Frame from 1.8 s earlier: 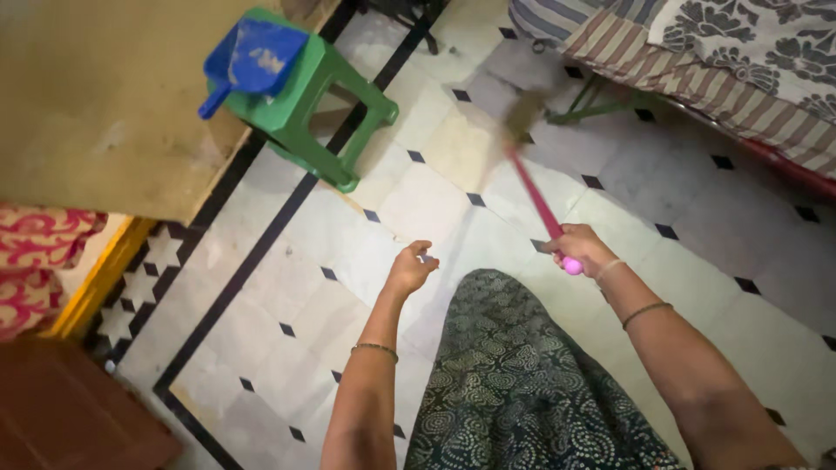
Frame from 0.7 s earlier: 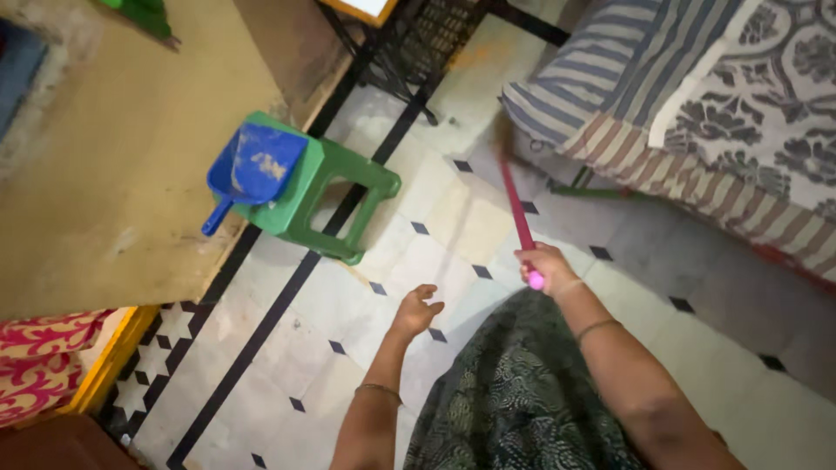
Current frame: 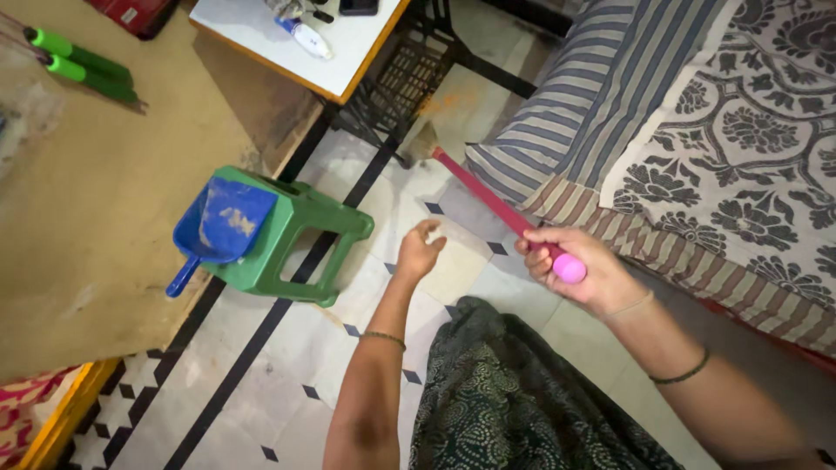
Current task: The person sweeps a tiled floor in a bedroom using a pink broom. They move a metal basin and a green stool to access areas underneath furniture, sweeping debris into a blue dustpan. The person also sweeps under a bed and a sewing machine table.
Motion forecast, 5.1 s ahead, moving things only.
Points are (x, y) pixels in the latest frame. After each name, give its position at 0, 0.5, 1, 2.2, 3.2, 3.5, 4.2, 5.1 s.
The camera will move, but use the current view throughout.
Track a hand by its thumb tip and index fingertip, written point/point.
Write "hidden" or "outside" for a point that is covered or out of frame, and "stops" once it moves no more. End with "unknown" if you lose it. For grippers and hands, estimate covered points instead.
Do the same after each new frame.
pink broom: (481, 193) (499, 106) (464, 114) (527, 76) (549, 32) (549, 18) outside outside
left hand: (445, 240)/(438, 222) (391, 121)/(392, 93) (371, 100)/(373, 64) (358, 92)/(367, 75) (359, 95)/(362, 73) (382, 66)/(382, 67) outside outside
right hand: (532, 233)/(529, 240) (496, 116)/(497, 120) (472, 160)/(474, 159) (536, 131)/(538, 130) (591, 93)/(603, 84) (595, 65)/(603, 51) (625, 34)/(627, 18) (569, 6)/outside

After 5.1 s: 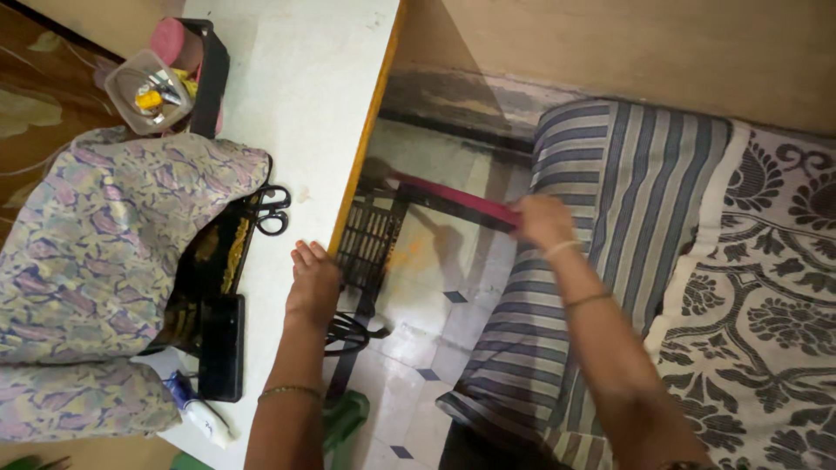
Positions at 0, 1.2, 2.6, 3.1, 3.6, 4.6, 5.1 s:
pink broom: (447, 195) (525, 203) (494, 360) (458, 390) (470, 333) (472, 399) (487, 398)
left hand: (323, 275)/(314, 244) (336, 265)/(320, 236) outside outside outside outside outside
right hand: (516, 237)/(512, 211) (638, 247)/(619, 221) (614, 430)/(594, 385) (553, 438)/(539, 398) (548, 394)/(552, 359) (576, 451)/(560, 406) (562, 441)/(563, 406)

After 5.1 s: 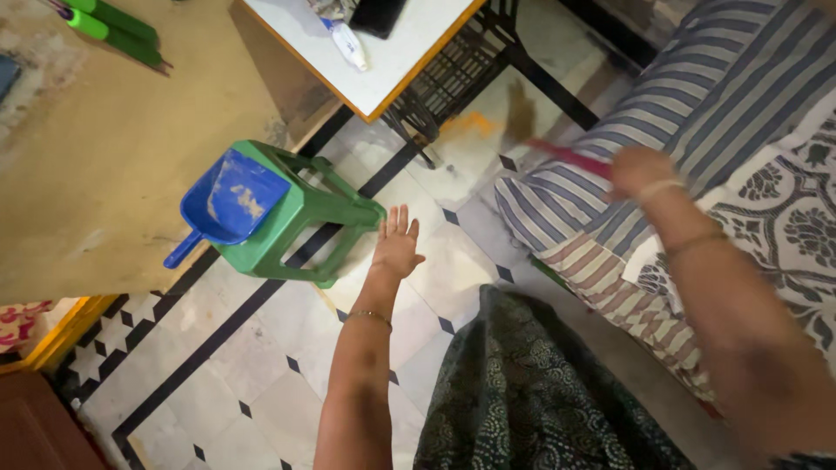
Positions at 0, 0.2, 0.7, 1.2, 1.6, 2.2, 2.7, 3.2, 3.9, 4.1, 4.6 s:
pink broom: (562, 154) (524, 166) (514, 171) (489, 202) (479, 227) (479, 221) (498, 229) (473, 213) (479, 241) (470, 254) (489, 292)
left hand: (422, 261)/(415, 221) (441, 255)/(437, 212) (443, 266)/(438, 223) (419, 319)/(414, 277) (406, 342)/(401, 301) (413, 323)/(411, 283) (400, 323)/(397, 284) (388, 341)/(384, 303) (388, 338)/(382, 297) (376, 346)/(368, 305) (383, 395)/(371, 352)
right hand: (610, 202)/(624, 180) (567, 209)/(579, 179) (545, 205)/(547, 197) (508, 263)/(512, 262) (514, 303)/(526, 292) (499, 309)/(514, 282) (521, 332)/(540, 309) (501, 291)/(517, 281) (511, 335)/(525, 309) (515, 340)/(528, 310) (516, 379)/(529, 368)

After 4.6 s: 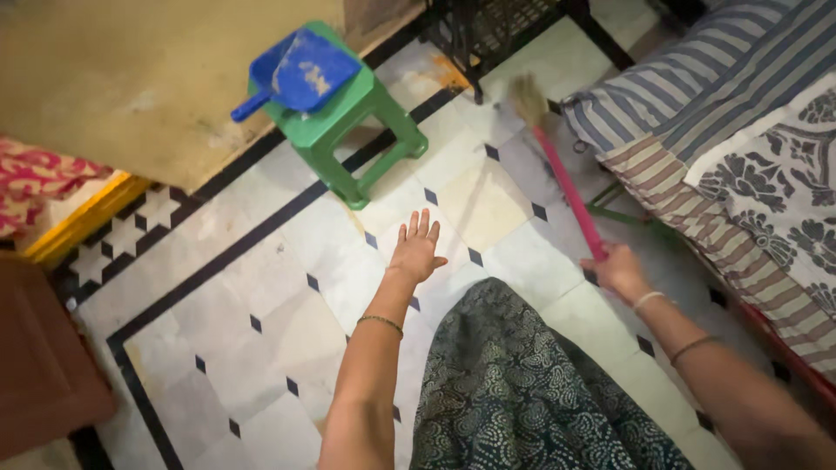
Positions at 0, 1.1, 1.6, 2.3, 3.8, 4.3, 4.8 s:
pink broom: (560, 175) (573, 208) (478, 177) (432, 137) (411, 190) (408, 258) (442, 255)
green plastic stool: (350, 120) (350, 120) (350, 120) (345, 125) (354, 362) (344, 380) (366, 376)
blue dustpan: (303, 72) (303, 72) (303, 72) (312, 82) (338, 398) (332, 415) (351, 420)
left hand: (445, 262)/(436, 221) (515, 246)/(521, 186) (440, 177)/(444, 165) (356, 123)/(368, 136) (345, 468)/outside (375, 350)/(366, 336) (405, 377)/(395, 350)
right hand: (578, 260)/(590, 254) (729, 271)/(698, 207) (477, 195)/(479, 166) (454, 136)/(442, 124) (504, 188)/(489, 174) (448, 271)/(439, 253) (493, 266)/(484, 245)

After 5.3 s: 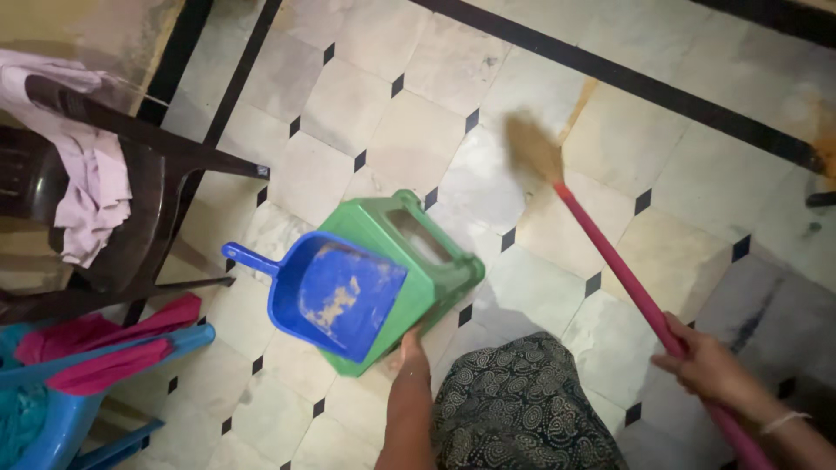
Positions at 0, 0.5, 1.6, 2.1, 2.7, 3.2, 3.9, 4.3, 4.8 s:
pink broom: (614, 261) (547, 252) (481, 259) (508, 152) (405, 201) (356, 147) (383, 90) (485, 150) (527, 303)
green plastic stool: (392, 277) (374, 283) (325, 293) stops
blue dustpan: (333, 295) (316, 306) (276, 316) stops
left hand: (373, 351)/(403, 322) (457, 331)/(449, 324) (384, 331)/(370, 297) (396, 303)/(376, 272) (358, 310)/(340, 296) (300, 306)/(285, 288) (316, 324)/(297, 310) (375, 355)/(357, 342) (454, 426)/(433, 403)
right hand: (651, 358)/(665, 315) (573, 316)/(580, 280) (523, 293)/(517, 265) (570, 192)/(564, 168) (466, 212)/(459, 195) (406, 177)/(405, 153) (433, 124)/(437, 120) (562, 187)/(554, 156) (598, 329)/(568, 296)

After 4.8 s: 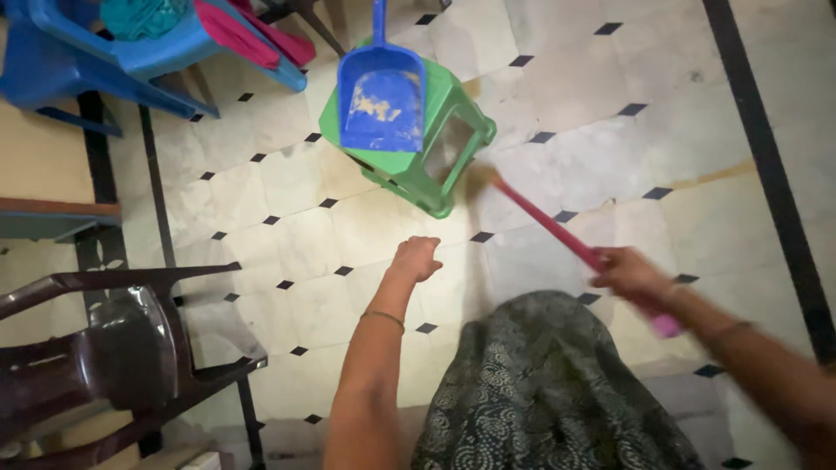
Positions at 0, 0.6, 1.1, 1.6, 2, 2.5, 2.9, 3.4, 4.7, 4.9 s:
pink broom: (562, 235) (717, 206) (816, 183) outside outside (650, 343) (626, 220) (666, 253) (821, 269) (821, 304)
left hand: (437, 267)/(435, 244) (449, 264)/(450, 238) (575, 154)/(586, 151) (731, 84)/(745, 88) (792, 57)/(818, 63) (810, 85)/(827, 101) (777, 76)/(793, 97) (797, 8)/(820, 35) outside outside
right hand: (593, 285)/(591, 256) (702, 264)/(713, 250) (788, 241)/(800, 237) outside outside (568, 327)/(557, 342) (582, 209)/(581, 217) (576, 229)/(560, 248) (734, 227)/(720, 241) (756, 247)/(738, 259)

